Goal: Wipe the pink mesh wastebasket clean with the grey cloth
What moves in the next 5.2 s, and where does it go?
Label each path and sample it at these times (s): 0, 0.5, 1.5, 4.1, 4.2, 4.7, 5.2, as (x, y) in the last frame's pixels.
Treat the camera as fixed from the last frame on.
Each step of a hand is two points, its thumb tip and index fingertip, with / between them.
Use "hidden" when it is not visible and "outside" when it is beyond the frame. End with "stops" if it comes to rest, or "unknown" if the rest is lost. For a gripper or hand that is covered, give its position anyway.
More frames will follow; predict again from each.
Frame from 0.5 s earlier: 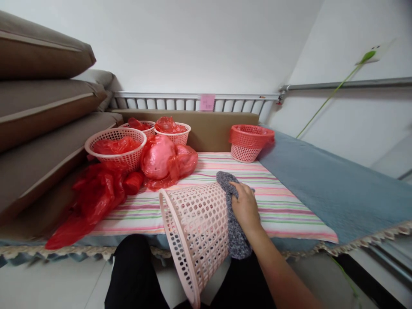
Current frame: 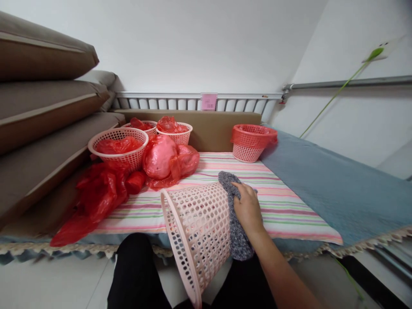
pink mesh wastebasket: (198, 234) (199, 233) (213, 226) (207, 236) (206, 236) (220, 228) (204, 224)
grey cloth: (237, 216) (236, 217) (189, 226) (244, 216) (244, 217) (199, 235) (198, 230)
right hand: (238, 196)/(231, 182) (238, 197)/(231, 183) (187, 228)/(168, 210) (245, 194)/(238, 181) (244, 194)/(238, 181) (202, 224)/(183, 204) (207, 219)/(191, 198)

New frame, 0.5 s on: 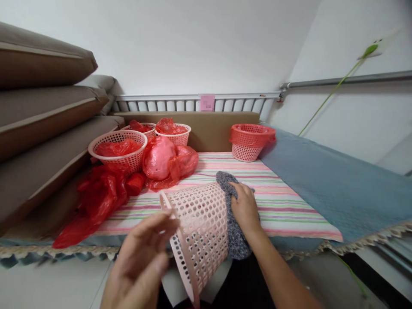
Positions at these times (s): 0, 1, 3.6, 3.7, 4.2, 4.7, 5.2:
pink mesh wastebasket: (198, 233) (211, 225) (204, 234) (204, 234) (217, 226) (201, 223) (195, 222)
grey cloth: (234, 215) (186, 225) (242, 215) (242, 215) (196, 233) (196, 229) (234, 211)
left hand: (153, 244)/(146, 220) (192, 250)/(180, 226) (220, 284)/(213, 245) (212, 263)/(202, 229) (209, 267)/(204, 237) (206, 271)/(202, 245) (197, 242)/(189, 219)
right hand: (235, 196)/(228, 182) (184, 227)/(166, 210) (243, 192)/(236, 180) (242, 193)/(235, 181) (199, 223)/(180, 204) (204, 218)/(188, 197) (236, 193)/(230, 180)

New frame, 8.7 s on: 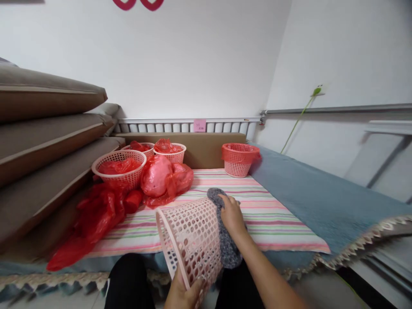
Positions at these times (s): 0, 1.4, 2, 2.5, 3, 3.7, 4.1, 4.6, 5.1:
pink mesh wastebasket: (191, 243) (194, 246) (200, 239) (195, 246) (195, 250) (204, 241) (196, 249) (196, 247) (208, 244)
grey cloth: (226, 227) (230, 229) (179, 232) (231, 231) (231, 239) (189, 238) (233, 236) (232, 239) (189, 240)
left hand: (203, 274)/(192, 242) (198, 276)/(187, 244) (194, 280)/(197, 261) (198, 290)/(194, 252) (193, 257)/(179, 234) (197, 269)/(190, 245) (204, 273)/(194, 243) (191, 258)/(181, 236) (192, 266)/(184, 240)
right hand: (225, 208)/(216, 195) (230, 207)/(221, 195) (171, 234)/(155, 220) (232, 207)/(225, 196) (229, 215)/(221, 202) (186, 235)/(172, 220) (234, 211)/(227, 198) (231, 215)/(224, 202) (184, 230)/(169, 215)

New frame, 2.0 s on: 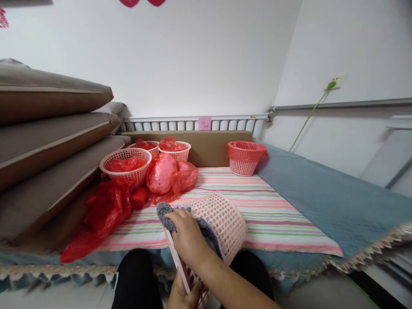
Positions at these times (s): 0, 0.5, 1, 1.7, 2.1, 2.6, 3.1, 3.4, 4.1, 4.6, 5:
pink mesh wastebasket: (207, 238) (202, 244) (202, 248) (211, 240) (203, 247) (202, 245) (215, 243) (204, 243) (215, 245) (209, 249) (208, 249)
grey cloth: (186, 230) (238, 230) (238, 239) (196, 236) (241, 235) (240, 238) (196, 238) (239, 238) (195, 233) (254, 246) (233, 245)
left hand: (201, 278)/(204, 260) (205, 288)/(200, 250) (200, 255)/(185, 231) (204, 268)/(197, 243) (212, 271)/(201, 241) (198, 257)/(187, 233) (200, 264)/(191, 238) (200, 275)/(196, 243) (197, 258)/(189, 236) (200, 269)/(194, 246) (198, 270)/(190, 244)
right hand: (178, 232)/(162, 218) (239, 206)/(232, 195) (236, 214)/(228, 201) (193, 233)/(178, 218) (241, 211)/(233, 197) (238, 214)/(231, 201) (190, 228)/(176, 213) (233, 210)/(225, 197) (187, 231)/(173, 216) (248, 220)/(238, 204) (227, 223)/(215, 207)

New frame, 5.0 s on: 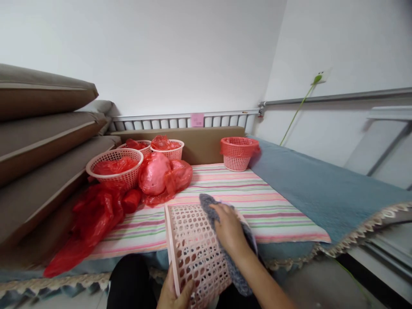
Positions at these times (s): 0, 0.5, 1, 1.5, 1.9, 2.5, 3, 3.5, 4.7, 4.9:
pink mesh wastebasket: (203, 250) (207, 242) (202, 246) (206, 250) (206, 248) (200, 251) (210, 249) (209, 249) (193, 238) (191, 239)
grey cloth: (228, 243) (192, 234) (246, 239) (197, 239) (194, 247) (241, 242) (187, 238) (188, 237) (194, 243) (233, 228)
left hand: (192, 274)/(184, 246) (192, 278)/(183, 247) (191, 267)/(182, 236) (184, 259)/(173, 233) (183, 264)/(169, 238) (183, 267)/(170, 240) (183, 278)/(177, 247) (184, 262)/(173, 233) (190, 275)/(187, 249) (195, 283)/(192, 249)
right hand: (221, 221)/(209, 206) (190, 229)/(175, 213) (245, 216)/(237, 202) (193, 227)/(179, 212) (194, 233)/(179, 215) (237, 217)/(228, 203) (176, 235)/(162, 221) (182, 241)/(167, 223) (197, 227)/(182, 211) (233, 209)/(224, 195)

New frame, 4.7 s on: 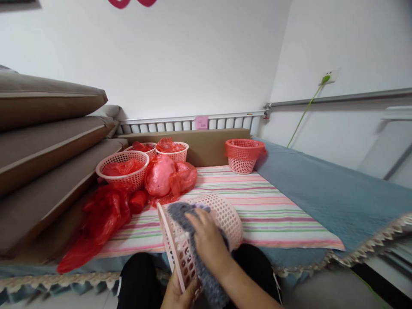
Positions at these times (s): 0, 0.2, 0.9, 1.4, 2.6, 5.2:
pink mesh wastebasket: (200, 239) (198, 241) (206, 241) (196, 247) (200, 247) (183, 251)
grey cloth: (201, 245) (240, 231) (188, 239) (232, 233) (207, 242) (223, 239)
left hand: (197, 276)/(193, 250) (203, 283)/(199, 251) (190, 260)/(182, 238) (198, 269)/(194, 250) (198, 267)/(189, 244) unknown
right hand: (204, 229)/(188, 212) (239, 211)/(230, 197) (186, 239)/(170, 223) (228, 210)/(218, 197) (206, 221)/(192, 207) (222, 217)/(212, 203)

